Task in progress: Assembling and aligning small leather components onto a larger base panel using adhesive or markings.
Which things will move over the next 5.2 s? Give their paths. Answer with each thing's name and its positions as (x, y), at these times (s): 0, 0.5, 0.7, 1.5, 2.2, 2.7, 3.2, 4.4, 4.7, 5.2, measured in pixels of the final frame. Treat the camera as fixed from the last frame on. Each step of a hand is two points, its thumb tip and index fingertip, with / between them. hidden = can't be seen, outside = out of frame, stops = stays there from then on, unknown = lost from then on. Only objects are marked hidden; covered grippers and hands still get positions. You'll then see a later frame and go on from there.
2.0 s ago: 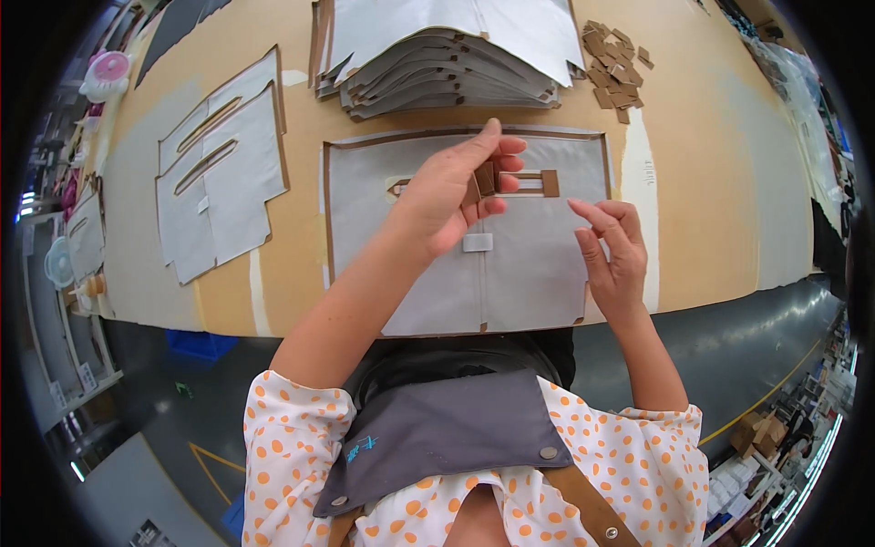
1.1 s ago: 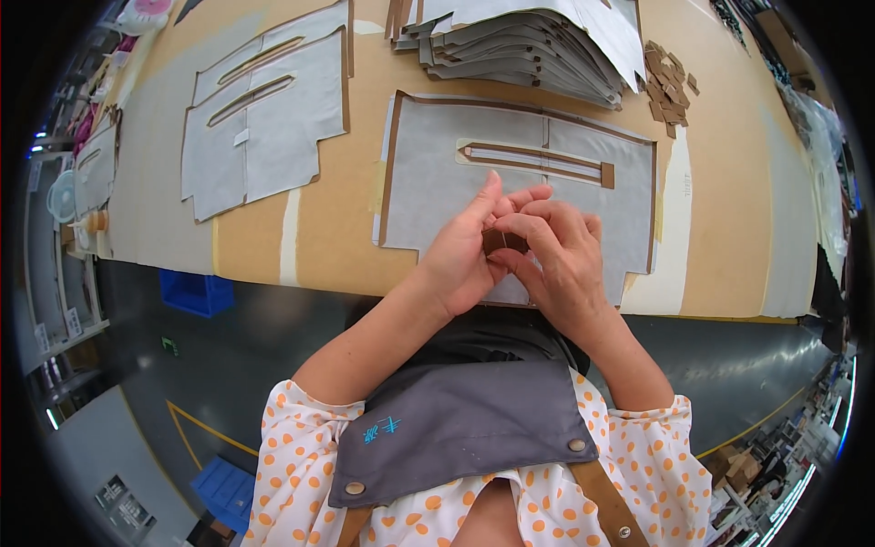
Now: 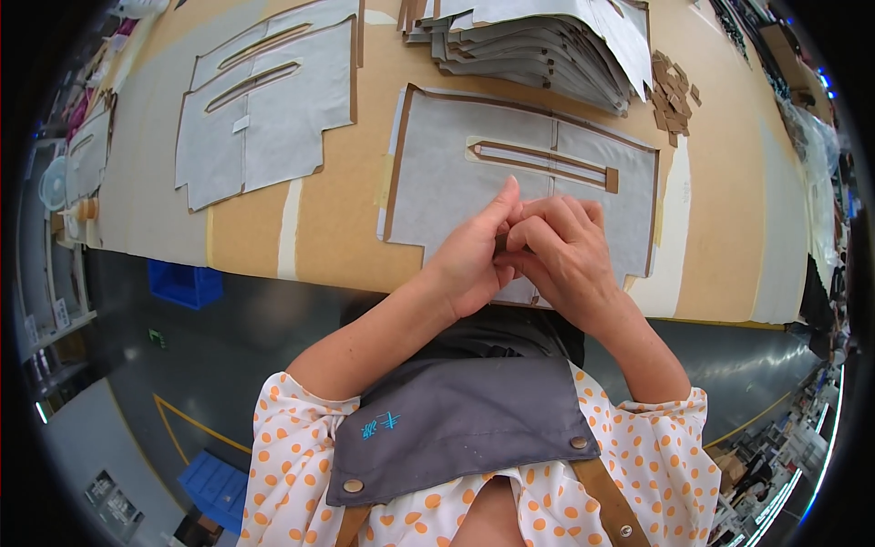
small brown leather patch: (503, 241) (531, 187) (500, 182) (468, 157) (463, 156) (464, 157) (463, 155) (472, 152) stops
small bunch of brown leather patches: (499, 242) (464, 212) (445, 193) hidden hidden hidden hidden hidden hidden hidden
left hand: (501, 180)/(547, 208) (514, 197)/(515, 191) (483, 182)/(481, 182) (454, 154)/(447, 156) (448, 151)/(440, 155) (448, 152)/(440, 156) (447, 151)/(439, 153) (461, 176)/(463, 141) (469, 190)/(469, 146) (468, 192)/(469, 148)
right hand: (518, 255)/(514, 237) (545, 202)/(546, 204) (510, 211)/(515, 198) (501, 234)/(499, 191) (500, 232)/(498, 189) (500, 232)/(499, 189) (471, 232)/(476, 174) (604, 211)/(621, 176) (593, 220)/(607, 181) (595, 221)/(609, 181)

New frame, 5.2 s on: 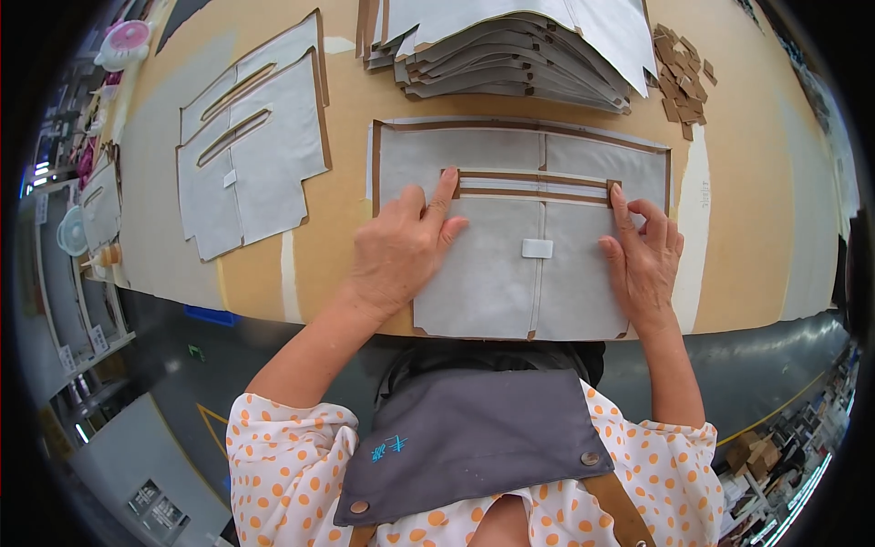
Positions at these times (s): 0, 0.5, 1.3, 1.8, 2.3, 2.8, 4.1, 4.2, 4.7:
grey and brown slotted leather panel: (536, 234) (536, 234) (564, 195) (526, 233) (513, 226) outside outside stops
grey and brown slotted leather panel: (242, 167) (242, 167) (242, 167) (242, 167) (242, 167) (242, 167) (277, 156) (257, 163) (254, 218)
small brown leather patch: (451, 183) (451, 183) (382, 171) (370, 53) outside outside outside stops
left hand: (457, 221)/(453, 173) (450, 216)/(446, 171) (315, 185)/(309, 168) (370, 281)/(417, 269) (351, 273)/(386, 263) outside (207, 195)/(190, 194) (206, 192)/(192, 193) (163, 245)/(168, 241)
right hand: (600, 238)/(615, 190) (646, 187)/(661, 157) (772, 306)/(788, 305) (641, 304)/(625, 282) (641, 295)/(625, 270) unknown

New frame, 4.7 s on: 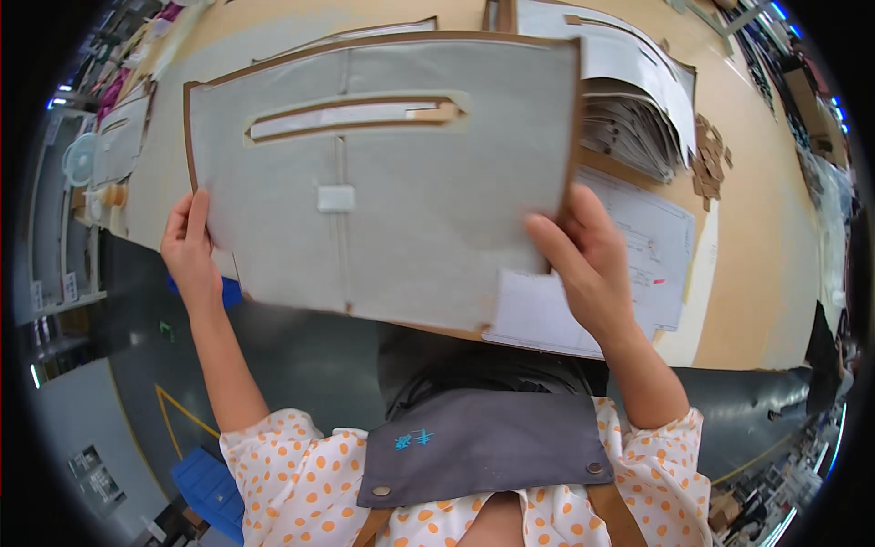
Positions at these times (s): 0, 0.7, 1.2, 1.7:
grey and brown slotted leather panel: (353, 189) (586, 266) stops
left hand: (205, 191)/(210, 189) (476, 232)/(492, 214) (482, 239)/(520, 225) (480, 243)/(522, 228)
right hand: (538, 215)/(537, 209) (677, 286)/(686, 269) stops

